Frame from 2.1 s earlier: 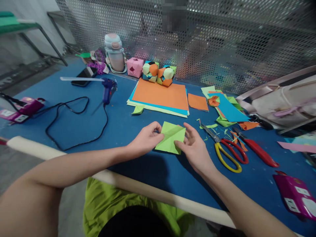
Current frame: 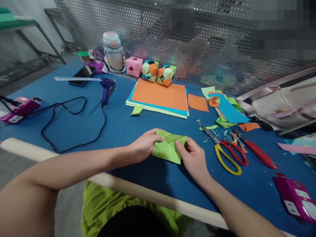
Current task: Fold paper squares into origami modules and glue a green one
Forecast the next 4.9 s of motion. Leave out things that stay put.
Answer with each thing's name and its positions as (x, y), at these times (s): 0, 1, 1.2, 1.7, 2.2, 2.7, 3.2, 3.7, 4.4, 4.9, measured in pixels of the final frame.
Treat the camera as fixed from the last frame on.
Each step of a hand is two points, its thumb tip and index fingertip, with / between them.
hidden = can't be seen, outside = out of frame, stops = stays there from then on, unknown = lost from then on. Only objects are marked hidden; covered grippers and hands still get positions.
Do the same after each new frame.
light green origami paper square: (169, 146) (169, 147) (168, 147) (168, 148) (167, 146) (163, 147) (165, 148) (167, 152) (168, 156) (168, 157)
left hand: (163, 141)/(166, 136) (165, 147)/(167, 141) (165, 147)/(167, 142) (165, 145)/(166, 140) (164, 134)/(162, 135) (162, 132)/(167, 133) (165, 133)/(169, 135) (169, 138)/(174, 142) (172, 144)/(178, 147) (171, 144)/(173, 146)
right hand: (176, 142)/(174, 143) (179, 142)/(176, 146) (176, 144)/(176, 144) (180, 142)/(177, 142) (179, 144)/(178, 143) (177, 148)/(172, 144) (179, 142)/(178, 143) (177, 142)/(179, 144) (175, 144)/(175, 146) (173, 149)/(173, 146)

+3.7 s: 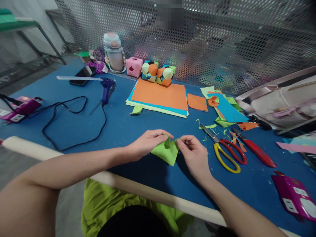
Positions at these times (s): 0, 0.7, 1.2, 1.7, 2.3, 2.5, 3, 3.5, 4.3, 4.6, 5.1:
light green origami paper square: (167, 150) (168, 154) (167, 155) (165, 154) (166, 154) (166, 154) (167, 154) (168, 158) (164, 161) (163, 161) (165, 157)
left hand: (168, 136)/(173, 140) (171, 143)/(177, 145) (171, 142)/(172, 145) (170, 142)/(170, 144) (167, 144)/(168, 146) (167, 145)/(168, 147) (164, 147)/(167, 148) (163, 149)/(169, 150) (164, 153)/(168, 150) (163, 153)/(167, 151) (163, 148)/(167, 148)
right hand: (176, 140)/(178, 142) (174, 142)/(175, 144) (172, 147)/(173, 144) (175, 146)/(174, 142) (172, 148)/(172, 141) (171, 148)/(172, 146) (172, 149)/(173, 149) (175, 151)/(170, 153) (173, 157)/(164, 157) (171, 160)/(162, 157) (172, 150)/(169, 155)

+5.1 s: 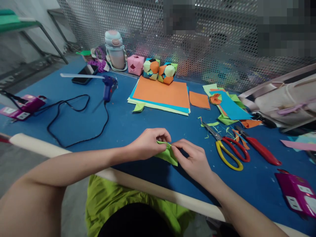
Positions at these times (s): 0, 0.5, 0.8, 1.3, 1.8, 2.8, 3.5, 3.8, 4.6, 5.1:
left hand: (164, 145)/(169, 145) (165, 146)/(169, 146) (165, 142)/(169, 142) (163, 140)/(168, 146) (163, 142)/(167, 146) (167, 144)/(170, 150) (163, 146)/(164, 150) (164, 145)/(164, 148) (166, 149)/(164, 150) (166, 144)/(169, 147)
right hand: (174, 147)/(170, 151) (173, 147)/(170, 150) (174, 146)/(171, 149) (174, 147)/(170, 148) (175, 147)/(170, 147) (173, 147)/(170, 151) (173, 149)/(167, 147) (176, 144)/(171, 142) (176, 146)/(173, 151) (178, 144)/(175, 147)

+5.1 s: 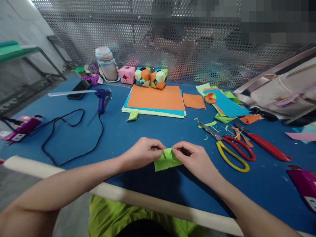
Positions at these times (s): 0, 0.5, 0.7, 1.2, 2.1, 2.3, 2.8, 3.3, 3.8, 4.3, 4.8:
light green origami paper square: (166, 160) (167, 161) (167, 164) (166, 166) (166, 166) (166, 166) (166, 165) (166, 168) (167, 165) (168, 165) (166, 162)
left hand: (162, 152)/(166, 155) (162, 153)/(166, 156) (165, 152)/(166, 158) (165, 154)/(165, 159) (165, 156)/(164, 161) (165, 156)/(163, 160) (165, 155)/(163, 160) (165, 156)/(164, 161) (163, 154)/(162, 160) (163, 155)/(165, 159) (162, 154)/(165, 158)
right hand: (174, 151)/(172, 155) (173, 150)/(168, 152) (175, 151)/(169, 154) (173, 153)/(168, 154) (170, 154)/(168, 155) (172, 152)/(168, 157) (173, 152)/(170, 157) (171, 153)/(170, 159) (171, 152)/(171, 156) (170, 155)/(169, 161) (170, 153)/(167, 157)

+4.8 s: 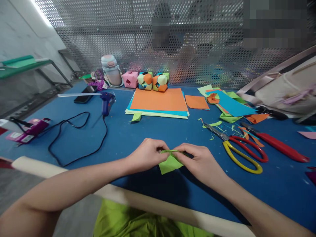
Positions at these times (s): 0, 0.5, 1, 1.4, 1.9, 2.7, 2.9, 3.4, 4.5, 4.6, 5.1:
light green origami paper square: (170, 162) (169, 164) (170, 165) (168, 159) (170, 153) (169, 150) (170, 153) (172, 154) (173, 160) (173, 160) (174, 157)
left hand: (167, 154)/(169, 158) (165, 157)/(166, 161) (164, 159)/(168, 161) (165, 154)/(167, 156) (166, 149)/(164, 149) (166, 146)/(161, 147) (166, 148)/(165, 148) (165, 149)/(163, 151) (165, 148)/(167, 153) (166, 150)/(169, 152) (164, 150)/(163, 150)
right hand: (175, 152)/(171, 156) (173, 156)/(171, 160) (173, 155)/(173, 161) (173, 155)/(171, 153) (172, 154)/(169, 144) (170, 150)/(166, 143) (170, 150)/(167, 145) (172, 153)/(166, 147) (172, 150)/(171, 156) (172, 151)/(171, 158) (176, 147)/(171, 150)

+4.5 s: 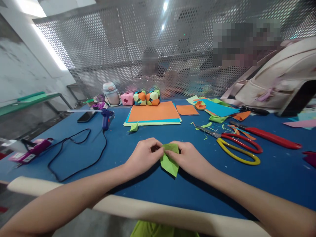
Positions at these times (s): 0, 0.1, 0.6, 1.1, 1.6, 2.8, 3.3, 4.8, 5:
left hand: (161, 149)/(164, 154) (162, 150)/(165, 153) (160, 151)/(160, 151) (161, 152)/(161, 152) (160, 151)/(161, 151) (167, 156)/(164, 155) (167, 152)/(164, 153) (162, 147)/(164, 152) (163, 147)/(164, 152)
right hand: (167, 150)/(168, 157) (168, 151)/(169, 158) (171, 146)/(167, 150) (174, 149)/(166, 152) (171, 149)/(164, 152) (172, 149)/(172, 155) (173, 150)/(171, 155) (172, 148)/(167, 153) (173, 148)/(167, 154)

